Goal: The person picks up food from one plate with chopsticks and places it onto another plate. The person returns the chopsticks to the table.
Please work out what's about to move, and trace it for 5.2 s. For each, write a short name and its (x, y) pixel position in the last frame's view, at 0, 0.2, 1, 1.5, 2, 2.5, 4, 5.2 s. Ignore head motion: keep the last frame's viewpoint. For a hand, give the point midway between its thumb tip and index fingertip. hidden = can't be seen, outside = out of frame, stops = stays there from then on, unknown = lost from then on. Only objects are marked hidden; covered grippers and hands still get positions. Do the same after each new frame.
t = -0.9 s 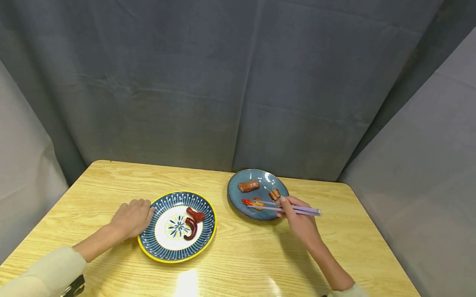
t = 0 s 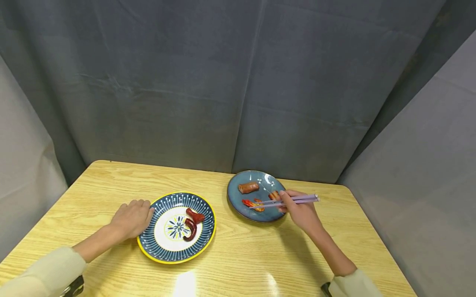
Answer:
pair of lavender chopsticks: (286, 201) (287, 200) (285, 200) (281, 200) (270, 201) (257, 203) (224, 218) (212, 225)
orange shrimp with red tail: (255, 205) (255, 205) (253, 205) (246, 204) (232, 205) (218, 208) (186, 229) (175, 236)
right hand: (283, 194) (283, 193) (285, 192) (281, 192) (270, 193) (257, 195) (226, 209) (214, 216)

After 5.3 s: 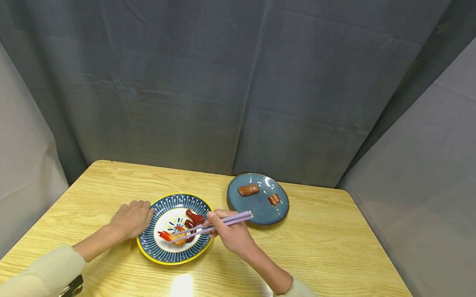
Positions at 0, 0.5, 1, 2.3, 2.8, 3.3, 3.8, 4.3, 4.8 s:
pair of lavender chopsticks: (211, 226) (206, 228) (204, 229) (208, 227) (224, 216) (242, 211) (255, 208) (269, 206) (277, 208)
right hand: (213, 217) (208, 219) (208, 221) (210, 218) (225, 207) (242, 201) (255, 199) (269, 198) (278, 199)

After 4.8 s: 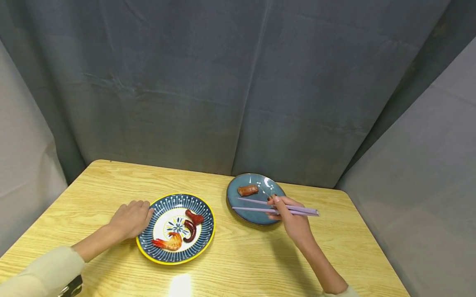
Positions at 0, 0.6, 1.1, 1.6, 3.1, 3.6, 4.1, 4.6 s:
pair of lavender chopsticks: (277, 208) (291, 209) (301, 210) (306, 207) (311, 198) (311, 196) (309, 196) (308, 194)
right hand: (277, 199) (290, 200) (299, 200) (303, 197) (309, 189) (309, 188) (306, 187) (306, 185)

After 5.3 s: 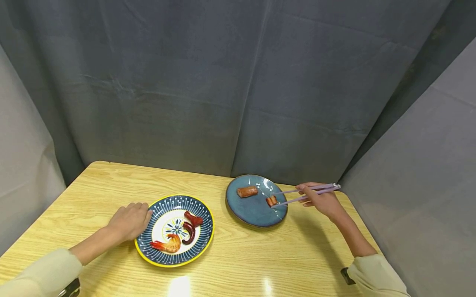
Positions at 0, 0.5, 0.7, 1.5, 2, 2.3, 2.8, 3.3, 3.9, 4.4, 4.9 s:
pair of lavender chopsticks: (306, 194) (303, 193) (302, 192) (303, 192) (304, 194) (301, 194) (291, 196) (283, 194) (270, 196) (258, 194) hidden
small striped pork belly piece: (271, 200) (271, 201) (270, 201) (269, 203) (268, 202) (263, 203) (251, 205) (241, 204) (227, 207) (215, 206) hidden
right hand: (304, 185) (302, 186) (301, 185) (304, 183) (307, 184) (304, 185) (294, 186) (286, 185) (273, 186) (261, 184) unknown

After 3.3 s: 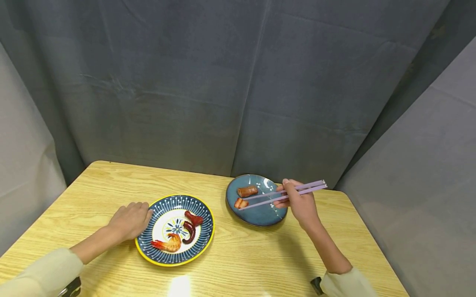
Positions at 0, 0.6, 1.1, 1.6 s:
pair of lavender chopsticks: (283, 194) (270, 195) (259, 193) hidden
small striped pork belly piece: (241, 204) (227, 207) (216, 206) hidden
right hand: (286, 184) (273, 185) (261, 183) unknown

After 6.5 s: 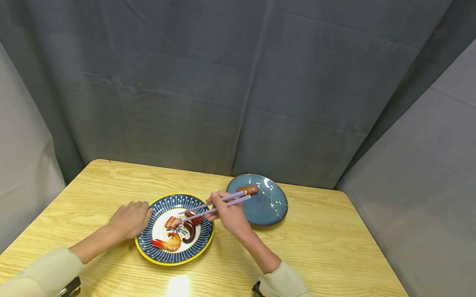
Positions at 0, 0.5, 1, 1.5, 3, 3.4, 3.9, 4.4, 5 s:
pair of lavender chopsticks: (214, 206) (228, 201) (246, 201) (262, 200) (282, 197) (280, 196) (278, 195) (273, 191) (273, 187)
right hand: (217, 197) (231, 193) (247, 192) (265, 190) (283, 189) (280, 189) (278, 187) (273, 185) (275, 178)

